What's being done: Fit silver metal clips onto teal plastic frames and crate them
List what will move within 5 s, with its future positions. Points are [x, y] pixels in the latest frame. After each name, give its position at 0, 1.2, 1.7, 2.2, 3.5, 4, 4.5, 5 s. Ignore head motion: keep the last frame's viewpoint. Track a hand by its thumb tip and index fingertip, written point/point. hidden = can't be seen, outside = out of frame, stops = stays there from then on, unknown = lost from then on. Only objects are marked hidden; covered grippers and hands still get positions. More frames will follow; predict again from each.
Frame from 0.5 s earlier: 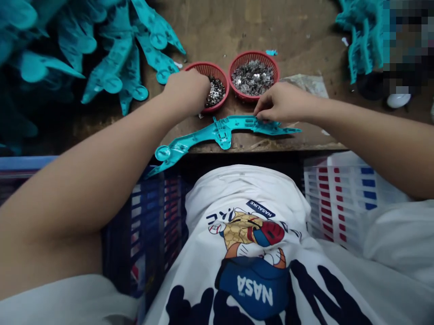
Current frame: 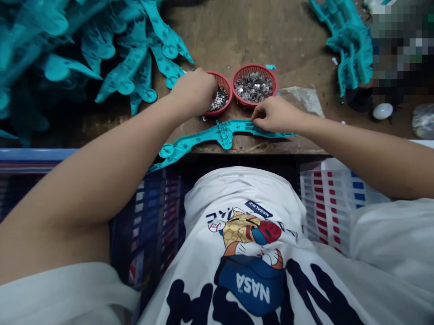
thin metal hand tool: hidden hidden hidden [261, 112] hidden [259, 107] [251, 96] hidden
left hand: [206, 95]/[210, 97] [251, 108]/[244, 112] [238, 137]/[241, 139] [237, 135]/[238, 139] [231, 129]/[240, 123] [231, 129]/[239, 124] [231, 129]/[241, 124] [233, 133]/[240, 129]
right hand: [252, 126]/[249, 124] [247, 102]/[235, 109] [252, 125]/[246, 132] [264, 111]/[265, 114] unknown

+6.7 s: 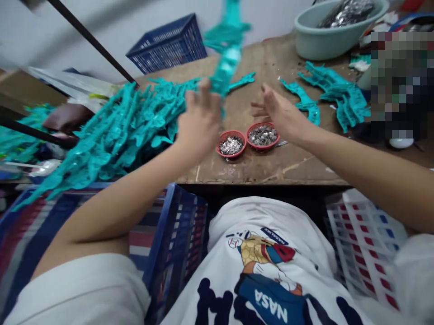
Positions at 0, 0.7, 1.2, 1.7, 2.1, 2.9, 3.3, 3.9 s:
teal plastic frame: [229, 34] [265, 175] [263, 171] [262, 166] [262, 166] [261, 166] stops
left hand: [209, 117]/[216, 104] [252, 183]/[268, 174] [251, 157]/[259, 161] [242, 146]/[241, 143] [238, 140]/[238, 140] [241, 143]/[239, 144] [244, 142]/[240, 142] [260, 142]/[266, 128]
right hand: [259, 93]/[250, 103] [282, 149]/[285, 152] [270, 136]/[271, 137] [274, 134]/[272, 133] [285, 162]/[286, 154] [291, 165]/[287, 162] [287, 164]/[286, 162] [258, 147]/[261, 137]

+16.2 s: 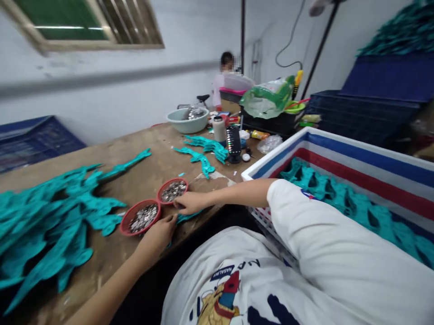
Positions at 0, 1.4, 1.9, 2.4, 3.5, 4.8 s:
teal plastic frame: [173, 224] [181, 220] [176, 223] [174, 231] [201, 157] [198, 156]
teal plastic frame: hidden hidden hidden hidden [86, 200] [189, 211]
left hand: [171, 222]/[181, 215] [179, 226]/[186, 212] [177, 227]/[184, 215] [177, 229]/[183, 218] [119, 214]/[132, 204] [176, 249]/[191, 225]

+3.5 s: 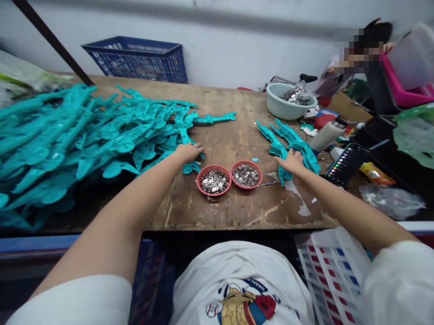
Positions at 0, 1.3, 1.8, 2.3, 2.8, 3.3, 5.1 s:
teal plastic frame: [182, 132] [248, 199] [247, 197] [249, 199] [249, 199] [249, 199] [248, 205]
left hand: [193, 157]/[203, 153] [225, 226]/[242, 212] [228, 220]/[233, 217] [219, 182]/[228, 177] [216, 184]/[218, 188] [215, 183]/[215, 183] [245, 202]/[242, 204]
right hand: [276, 158]/[291, 152] [256, 192]/[253, 185] [245, 173]/[242, 175] [244, 164]/[241, 162] [247, 168]/[241, 168] [268, 195]/[261, 193] unknown

